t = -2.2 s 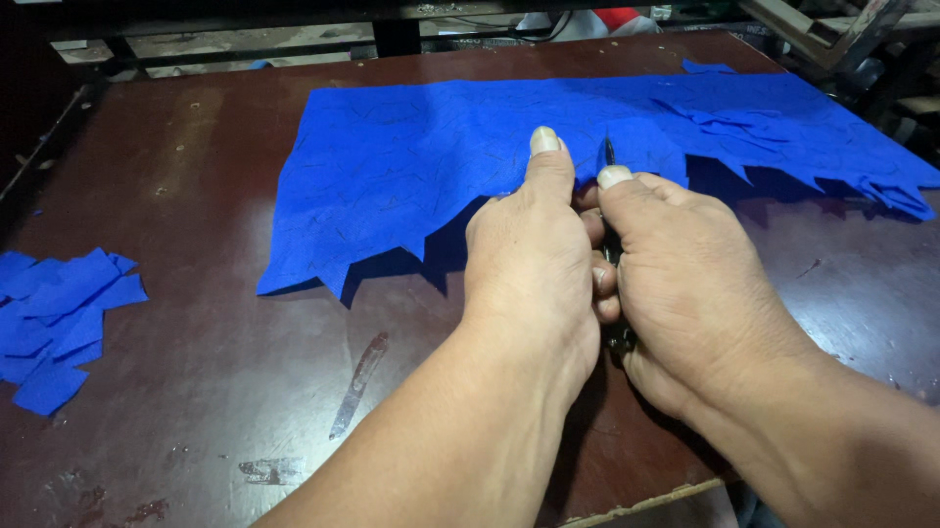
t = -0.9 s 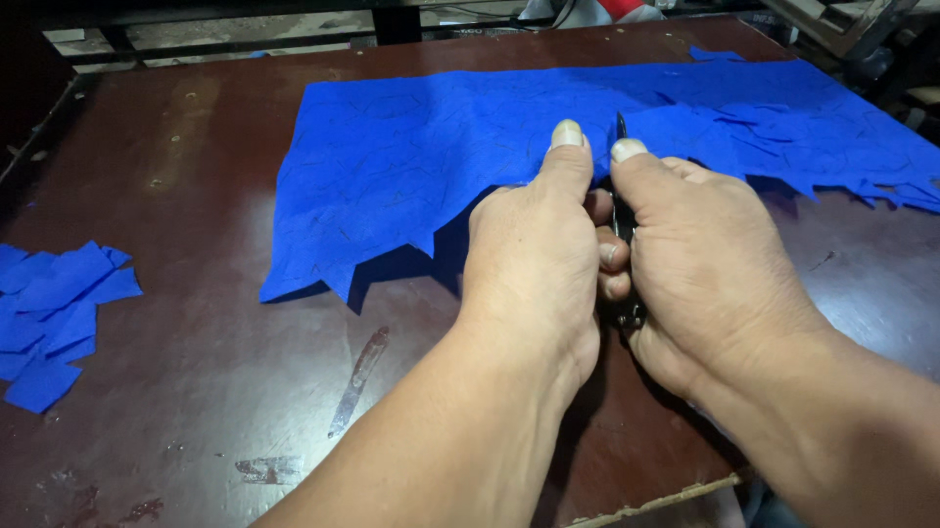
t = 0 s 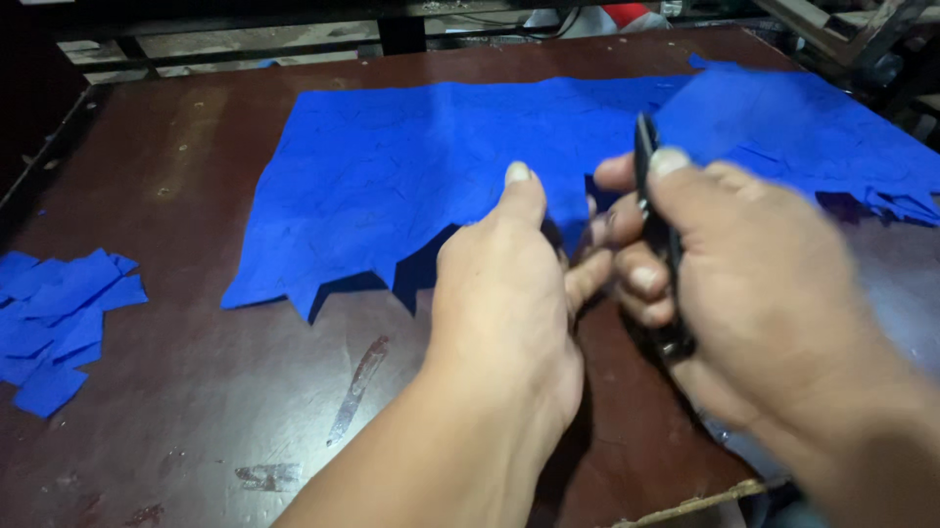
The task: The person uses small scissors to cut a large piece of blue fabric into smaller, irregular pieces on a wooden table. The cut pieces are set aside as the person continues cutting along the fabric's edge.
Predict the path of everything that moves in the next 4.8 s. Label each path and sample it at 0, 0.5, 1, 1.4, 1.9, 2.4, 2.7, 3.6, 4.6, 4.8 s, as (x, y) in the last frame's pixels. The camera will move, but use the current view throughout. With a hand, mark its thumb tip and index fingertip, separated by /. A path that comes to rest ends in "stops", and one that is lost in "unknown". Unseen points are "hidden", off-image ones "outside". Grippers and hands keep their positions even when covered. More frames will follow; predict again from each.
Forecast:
small black thread snips: (660, 227) (630, 188) (622, 175) (616, 164) (608, 169) (650, 159) (619, 192) (577, 216) stops
large blue fabric sheet: (555, 154) (521, 189) stops
small blue fabric piece: (712, 114) (666, 91) (591, 85) (477, 138) (538, 150) (565, 217) (478, 131) (488, 131) stops
left hand: (517, 166)/(573, 191) (598, 175)/(648, 232) (670, 54)/(565, 123) (466, 148)/(493, 129) (520, 162)/(560, 118) (551, 122)/(527, 168) (516, 139)/(471, 158) (494, 123)/(454, 164) (494, 122)/(460, 163) (496, 122)/(462, 164)
right hand: (654, 138)/(600, 163) (603, 131)/(584, 152) (566, 194)/(575, 223) (582, 133)/(575, 142) (572, 179)/(565, 154) (587, 166)/(601, 128) (610, 135)/(562, 142) (560, 151)/(531, 179) (556, 157)/(534, 177) (558, 162)/(533, 177)

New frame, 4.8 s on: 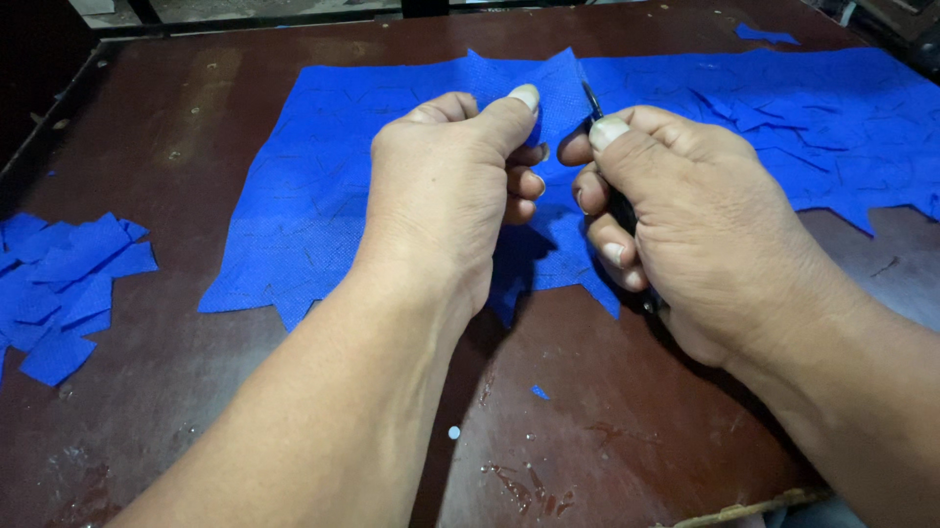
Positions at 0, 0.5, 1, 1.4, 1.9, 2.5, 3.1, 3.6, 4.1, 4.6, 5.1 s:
small black thread snips: (617, 198) (622, 195) (625, 195) (626, 195) (637, 197) (658, 162) (636, 186) (604, 211) stops
small blue fabric piece: (532, 101) (544, 101) (551, 103) (561, 103) (575, 111) (579, 136) (546, 84) (509, 78) (522, 84) (525, 87) (533, 91)
left hand: (532, 89)/(493, 134) (548, 96)/(497, 146) (563, 104)/(521, 151) (570, 111)/(525, 156) (579, 120)/(530, 162) (546, 156)/(551, 118) (532, 94)/(516, 116) (499, 93)/(486, 111) (513, 94)/(505, 112) (514, 95)/(507, 112) (521, 101)/(510, 120)
right hand: (599, 135)/(570, 151) (605, 123)/(596, 157) (607, 117)/(604, 160) (612, 119)/(612, 155) (627, 123)/(626, 146) (605, 150)/(618, 116) (639, 107)/(588, 139) (586, 143)/(539, 178) (579, 141)/(554, 178) (580, 148)/(555, 178) (585, 144)/(555, 176)

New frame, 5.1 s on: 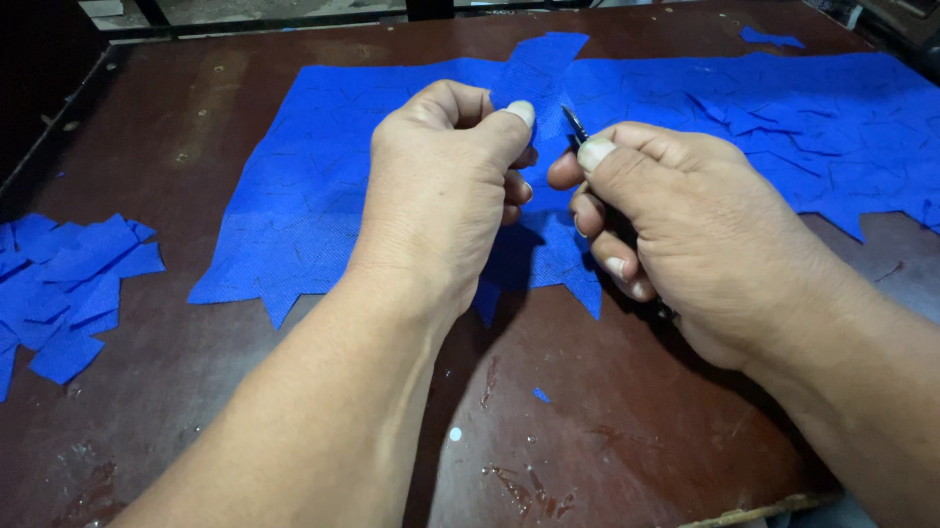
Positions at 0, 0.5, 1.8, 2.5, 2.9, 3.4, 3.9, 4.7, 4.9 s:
small blue fabric piece: (536, 94) (543, 94) (563, 94) (570, 104) (564, 99) (541, 106) (534, 117) (557, 106) (559, 96)
left hand: (524, 104)/(513, 123) (534, 109)/(515, 128) (546, 121)/(518, 118) (562, 118)/(520, 144) (555, 119)/(516, 139) (515, 111)/(511, 104) (507, 119)/(507, 91) (542, 121)/(514, 119) (541, 107)/(511, 120)
right hand: (588, 148)/(557, 178) (584, 150)/(561, 177) (591, 138)/(582, 211) (593, 138)/(591, 206) (596, 134)/(591, 210) (577, 142)/(549, 187) (568, 151)/(545, 192) (588, 148)/(587, 200) (586, 143)/(582, 195)

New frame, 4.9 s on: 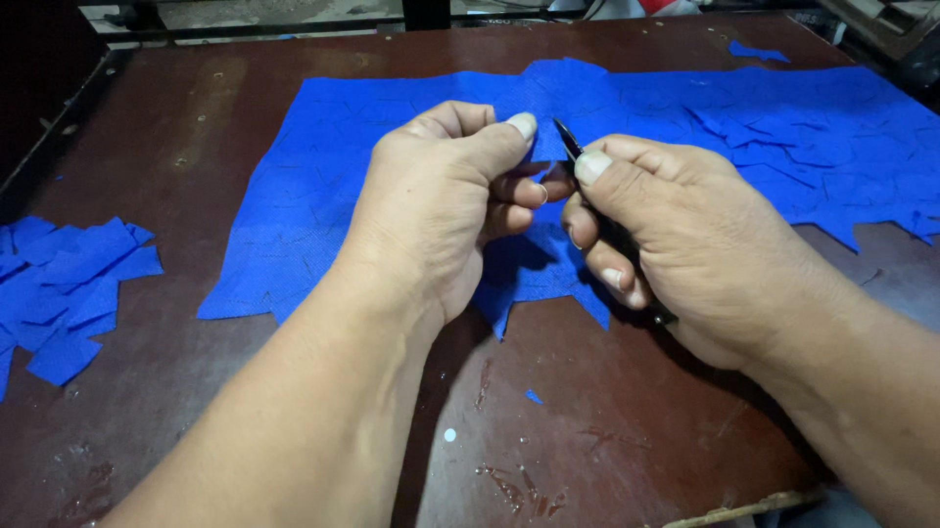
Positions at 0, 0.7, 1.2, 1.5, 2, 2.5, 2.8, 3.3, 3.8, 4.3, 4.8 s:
small blue fabric piece: (552, 107) (555, 107) (519, 100) (523, 126) (514, 107) (514, 102) (525, 109) (522, 118) stops
left hand: (535, 118)/(506, 130) (541, 122)/(519, 131) (509, 115)/(482, 112) (506, 123)/(493, 121) (516, 128)/(494, 132) (522, 128)/(506, 133) (532, 138)/(501, 143) (531, 130)/(514, 128) (532, 133)/(513, 130) (532, 132)/(517, 128) (537, 133)/(513, 137)
right hand: (578, 153)/(574, 203) (573, 154)/(578, 201) (597, 150)/(561, 180) (600, 150)/(558, 180) (586, 158)/(549, 183) (584, 155)/(552, 187) (577, 159)/(548, 194) (577, 158)/(551, 189) (573, 156)/(548, 198) (580, 160)/(557, 192) (576, 162)/(557, 190)

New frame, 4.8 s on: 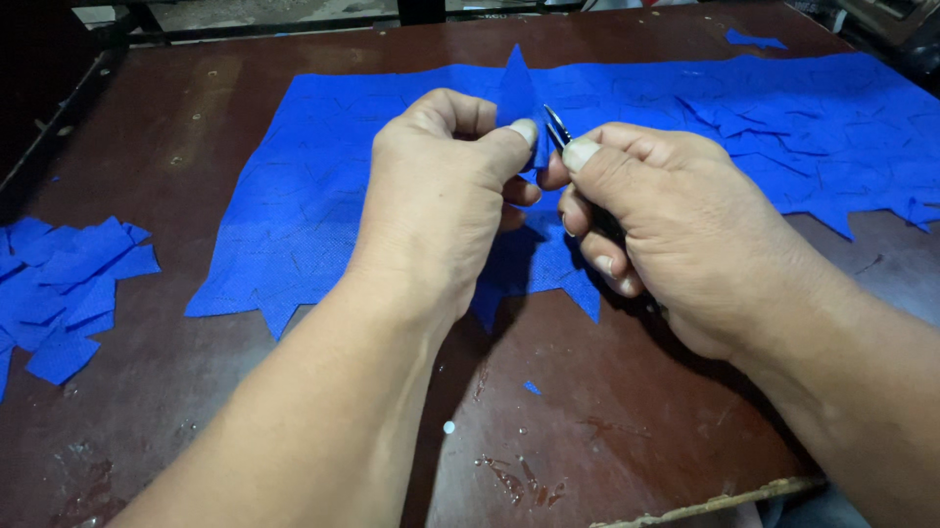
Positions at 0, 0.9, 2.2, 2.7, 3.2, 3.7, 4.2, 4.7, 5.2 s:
small blue fabric piece: (520, 107) (524, 109) (508, 100) (511, 109) (521, 115) (536, 137) (540, 139) (540, 136) (555, 134)
left hand: (530, 123)/(507, 128) (537, 122)/(517, 153) (502, 128)/(522, 102) (512, 126)/(499, 110) (499, 97)/(488, 126) (521, 115)/(508, 146) (527, 113)/(514, 148) (528, 112)/(518, 147) (541, 117)/(522, 151)
right hand: (571, 151)/(552, 180) (564, 147)/(567, 190) (588, 138)/(549, 173) (580, 141)/(548, 181) (560, 146)/(535, 193) (564, 141)/(552, 183) (563, 141)/(555, 179) (559, 144)/(560, 182) (568, 144)/(586, 189)

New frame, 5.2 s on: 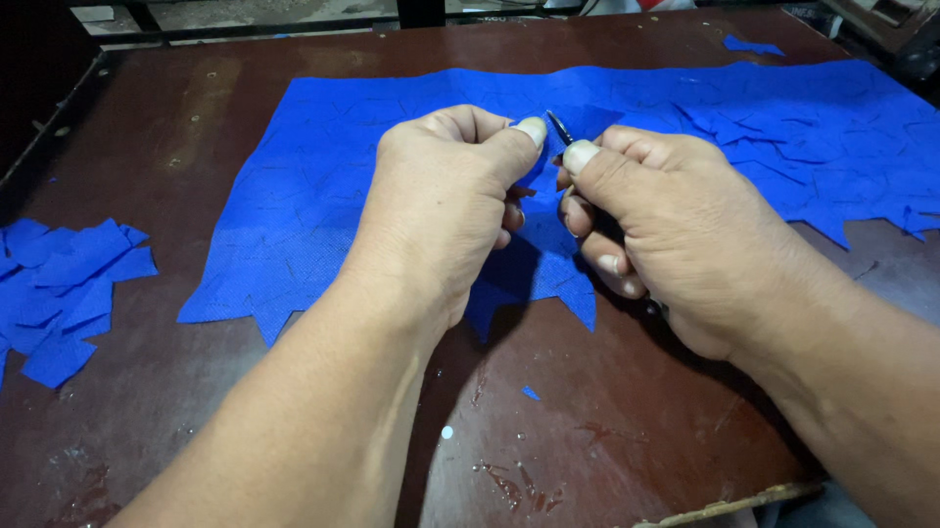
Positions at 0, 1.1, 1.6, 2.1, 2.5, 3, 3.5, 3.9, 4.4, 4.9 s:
small black thread snips: (601, 216) (643, 182) (644, 177) (604, 212) (601, 216) (604, 213) (613, 207) (611, 208) (608, 214) (621, 206)
small blue fabric piece: (555, 139) (516, 128) (563, 155) (538, 130) (551, 109) (558, 126) (564, 126) (561, 134) (566, 138) (567, 125)
left hand: (540, 122)/(522, 155) (512, 142)/(497, 104) (560, 153)/(537, 143) (519, 101)/(495, 109) (529, 112)/(503, 108) (545, 116)/(530, 134) (555, 121)/(525, 149) (540, 111)/(521, 149) (547, 115)/(525, 148) (541, 104)/(525, 145)
right hand: (568, 149)/(585, 194) (655, 97)/(596, 140) (588, 167)/(600, 122) (589, 139)/(567, 191) (583, 146)/(570, 204) (591, 141)/(585, 198) (598, 136)/(595, 188) (596, 141)/(603, 195) (588, 153)/(606, 194) (605, 139)/(606, 184)

